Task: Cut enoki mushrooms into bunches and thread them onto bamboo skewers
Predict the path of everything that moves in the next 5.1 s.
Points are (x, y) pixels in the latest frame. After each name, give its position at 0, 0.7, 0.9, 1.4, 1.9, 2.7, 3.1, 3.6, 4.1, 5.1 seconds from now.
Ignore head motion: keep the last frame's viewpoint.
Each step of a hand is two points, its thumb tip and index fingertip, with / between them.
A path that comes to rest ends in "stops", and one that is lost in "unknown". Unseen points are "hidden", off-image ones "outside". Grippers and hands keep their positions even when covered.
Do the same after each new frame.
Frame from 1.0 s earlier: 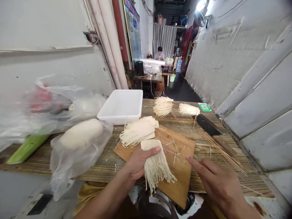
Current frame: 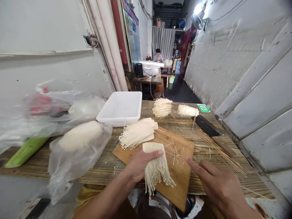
flat bunch of enoki mushrooms: (156, 166) (156, 166) (156, 166) (155, 166) (156, 165) (157, 164) (158, 164) (160, 165) (163, 166) (162, 167)
left hand: (165, 153)/(163, 150) (165, 153)/(162, 149) (165, 153)/(162, 149) (165, 153)/(163, 148) (165, 153)/(163, 148) (166, 153)/(164, 144) (168, 154)/(165, 144) (170, 155)/(167, 149) stops

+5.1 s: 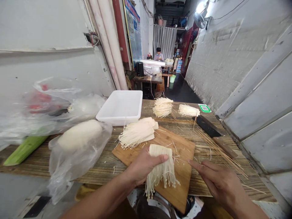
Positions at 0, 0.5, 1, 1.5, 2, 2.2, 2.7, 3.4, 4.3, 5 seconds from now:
flat bunch of enoki mushrooms: (162, 168) (162, 166) (164, 165) (168, 168) (170, 161) (170, 162) (173, 167) (175, 162) (178, 170) (183, 171)
thin bamboo skewer: (185, 161) (183, 158) (185, 157) (185, 160) (187, 157) (187, 160) (189, 163) (189, 162) (190, 162) (198, 166)
left hand: (172, 157)/(169, 150) (172, 156)/(169, 147) (171, 155)/(170, 150) (176, 159)/(176, 153) (173, 157)/(174, 154) (171, 156)/(172, 158) (176, 162)/(175, 166) (175, 162)/(177, 156) (178, 165)/(173, 175) (179, 166)/(186, 166)
right hand: (202, 170)/(187, 160) (197, 164)/(184, 158) (199, 165)/(186, 159) (198, 167)/(185, 161) (199, 163)/(188, 159) (199, 165)/(188, 161) (202, 168)/(188, 165) (202, 168)/(190, 164) (203, 170)/(186, 161) (207, 176)/(193, 167)

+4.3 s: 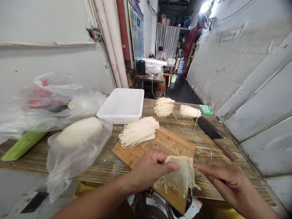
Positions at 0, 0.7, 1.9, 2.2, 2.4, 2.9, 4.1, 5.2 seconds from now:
flat bunch of enoki mushrooms: (181, 172) (187, 174) (185, 142) (178, 139) (176, 147) (175, 150) stops
thin bamboo skewer: (193, 165) (201, 169) (200, 137) (182, 151) (175, 161) (177, 167) (177, 174) (175, 174)
left hand: (181, 167)/(176, 177) (183, 168)/(189, 169) (170, 136)/(170, 124) (161, 146)/(166, 134) (166, 167)/(169, 152) (168, 176)/(170, 156) (167, 179)/(171, 159) (166, 182)/(169, 160)
right hand: (206, 173)/(189, 164) (210, 179)/(197, 170) (204, 144)/(198, 141) (189, 155)/(182, 150) (180, 166)/(175, 161) (184, 176)/(179, 171) (189, 186)/(180, 179) (189, 196)/(179, 177)

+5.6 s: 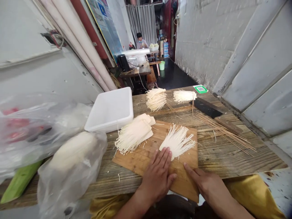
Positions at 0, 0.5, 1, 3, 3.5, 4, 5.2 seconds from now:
flat bunch of enoki mushrooms: (176, 142) (177, 142) (178, 143) (186, 95) stops
thin bamboo skewer: (182, 162) (181, 162) (180, 161) (193, 106) stops
flat bunch of enoki mushrooms: hidden hidden hidden (133, 134) (133, 134) (131, 132) (99, 138)
right hand: (200, 181)/(184, 165) (198, 178)/(184, 164) (200, 178)/(183, 164) (196, 101)/(198, 99) (213, 130)/(216, 129) unknown

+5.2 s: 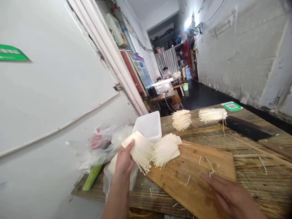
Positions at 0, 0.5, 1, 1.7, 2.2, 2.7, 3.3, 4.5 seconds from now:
flat bunch of enoki mushrooms: (140, 150) (182, 192) (183, 192) (184, 193) (184, 193) (185, 193) (184, 191) (185, 191)
thin bamboo skewer: hidden (200, 176) (204, 179) (205, 181) (209, 182) (209, 183) (210, 183) (213, 185)
left hand: (137, 140)/(139, 137) (181, 171)/(183, 168) (184, 171)/(184, 170) (189, 175)/(187, 168) (190, 177)/(189, 169) (190, 178)/(190, 169) (190, 176)/(189, 169) (192, 177)/(190, 167)

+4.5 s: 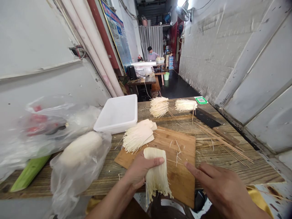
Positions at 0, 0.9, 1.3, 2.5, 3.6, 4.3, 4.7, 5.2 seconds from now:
flat bunch of enoki mushrooms: (157, 173) (160, 171) (162, 170) (165, 171) (170, 168) (169, 170) (169, 175) (167, 171)
thin bamboo skewer: (182, 164) (184, 165) (181, 162) (183, 162) (186, 162) (185, 159) (185, 164) (182, 158)
left hand: (165, 160)/(163, 151) (170, 161)/(167, 153) (172, 161)/(169, 151) (174, 164)/(173, 155) (174, 163)/(177, 162) (170, 161)/(172, 159) (169, 164)/(171, 163) (166, 156)/(170, 155)
right hand: (207, 175)/(187, 166) (207, 177)/(188, 168) (198, 173)/(183, 165) (192, 166)/(182, 164) (189, 164)/(181, 163) (186, 164)/(176, 162) (186, 167)/(178, 169) (181, 161)/(177, 161)

